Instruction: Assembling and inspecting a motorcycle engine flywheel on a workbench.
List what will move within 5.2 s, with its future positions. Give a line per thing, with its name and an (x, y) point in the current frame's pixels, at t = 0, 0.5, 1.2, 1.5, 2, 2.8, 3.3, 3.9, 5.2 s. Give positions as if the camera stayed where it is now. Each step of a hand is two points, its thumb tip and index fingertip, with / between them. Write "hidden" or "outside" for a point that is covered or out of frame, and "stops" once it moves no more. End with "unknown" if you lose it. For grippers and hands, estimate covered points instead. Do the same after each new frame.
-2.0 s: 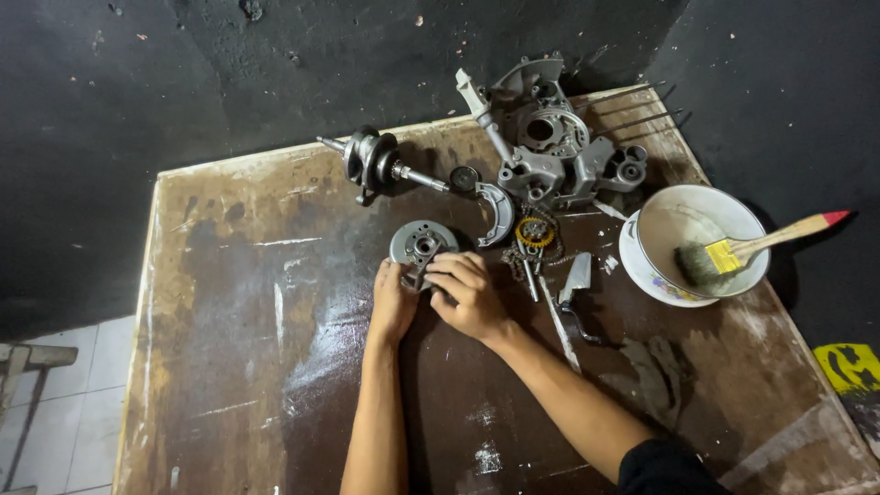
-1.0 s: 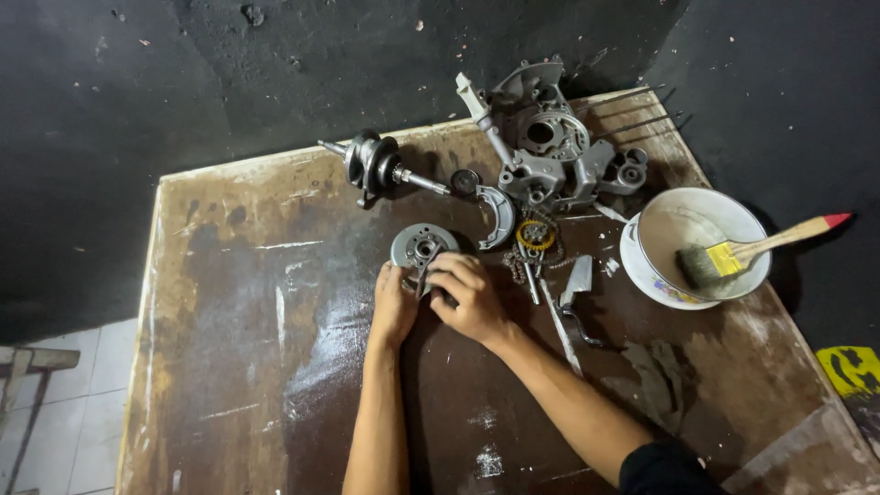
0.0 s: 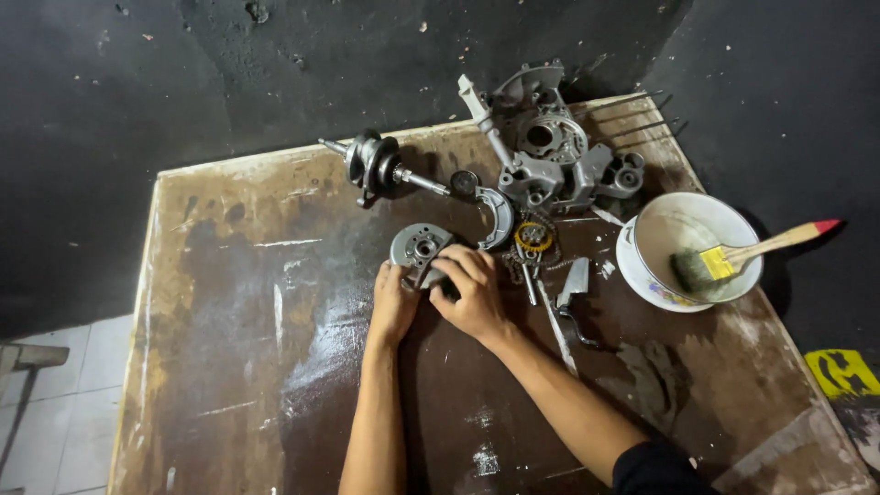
right hand: (432, 292)/(432, 269) (432, 287)/(448, 252) (433, 293)/(445, 259) (433, 292)/(448, 256) (437, 294)/(444, 266) (439, 298)/(440, 272) (435, 291)/(450, 253) (437, 290)/(448, 255) (431, 302)/(433, 280)

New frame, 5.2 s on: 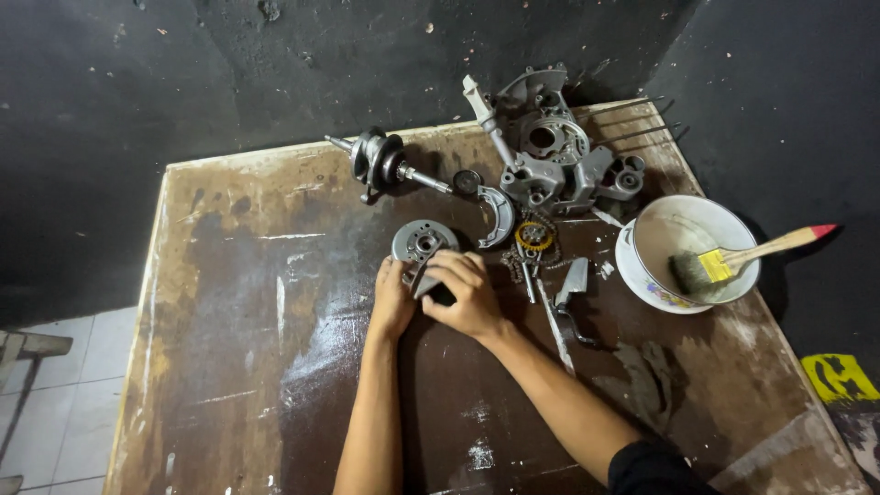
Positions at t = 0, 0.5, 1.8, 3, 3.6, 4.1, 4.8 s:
dark folded sandpaper piece: (425, 276) (434, 267) (426, 280) (418, 268) (427, 266) (453, 258) (451, 259)
left hand: (401, 256)/(411, 253) (403, 256)/(411, 251) (393, 254)/(417, 249) (436, 282)/(419, 249) (442, 281)/(423, 248) stops
right hand: (426, 297)/(428, 274) (427, 291)/(441, 257) (422, 297)/(434, 275) (433, 299)/(427, 262) (437, 284)/(440, 262) (441, 273)/(450, 242) (440, 275)/(449, 242)

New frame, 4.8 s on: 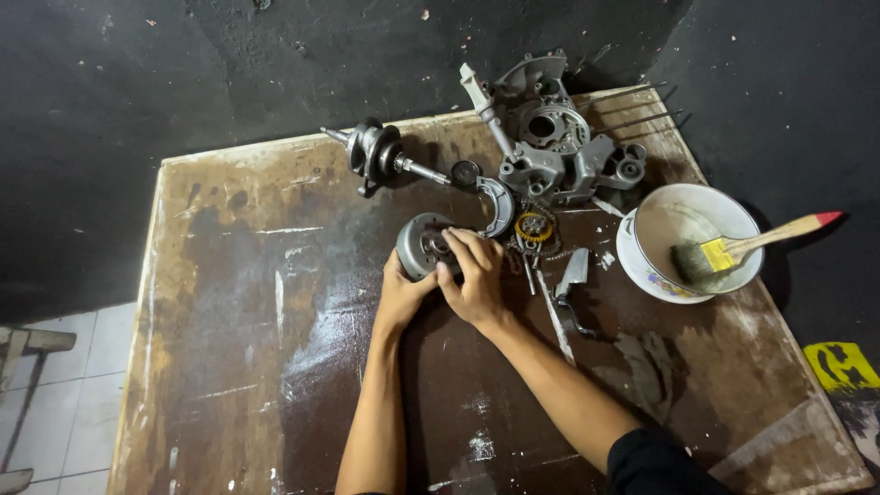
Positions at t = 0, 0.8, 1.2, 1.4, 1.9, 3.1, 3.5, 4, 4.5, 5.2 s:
dark folded sandpaper piece: (448, 252) (420, 263) (445, 253) (445, 255) (452, 252) (438, 255) (454, 253) stops
right hand: (437, 268)/(446, 235) (436, 277)/(433, 251) (434, 281)/(438, 235) (433, 282)/(435, 250) (439, 271)/(444, 232) (441, 271)/(443, 242) (440, 269)/(445, 239) (441, 265)/(449, 235) (442, 268)/(446, 237) (435, 283)/(442, 240)

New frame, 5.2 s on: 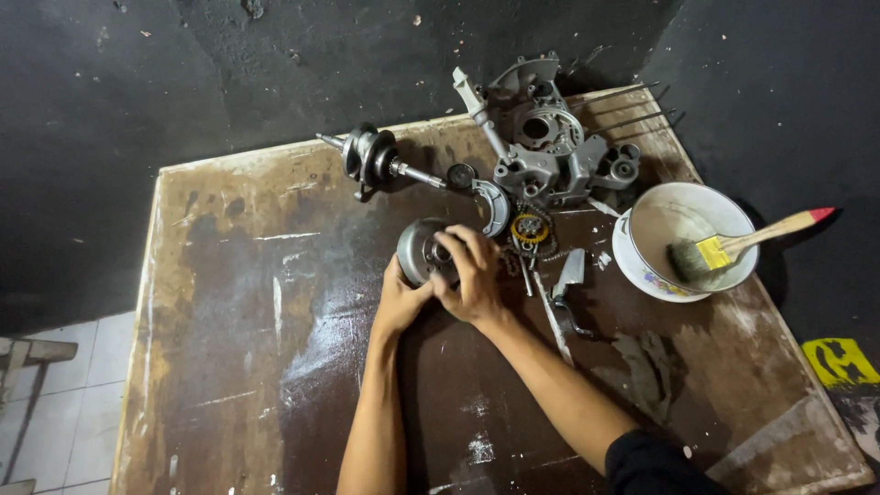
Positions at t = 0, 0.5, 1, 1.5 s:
dark folded sandpaper piece: (445, 257) (424, 262) (444, 261) (421, 267)

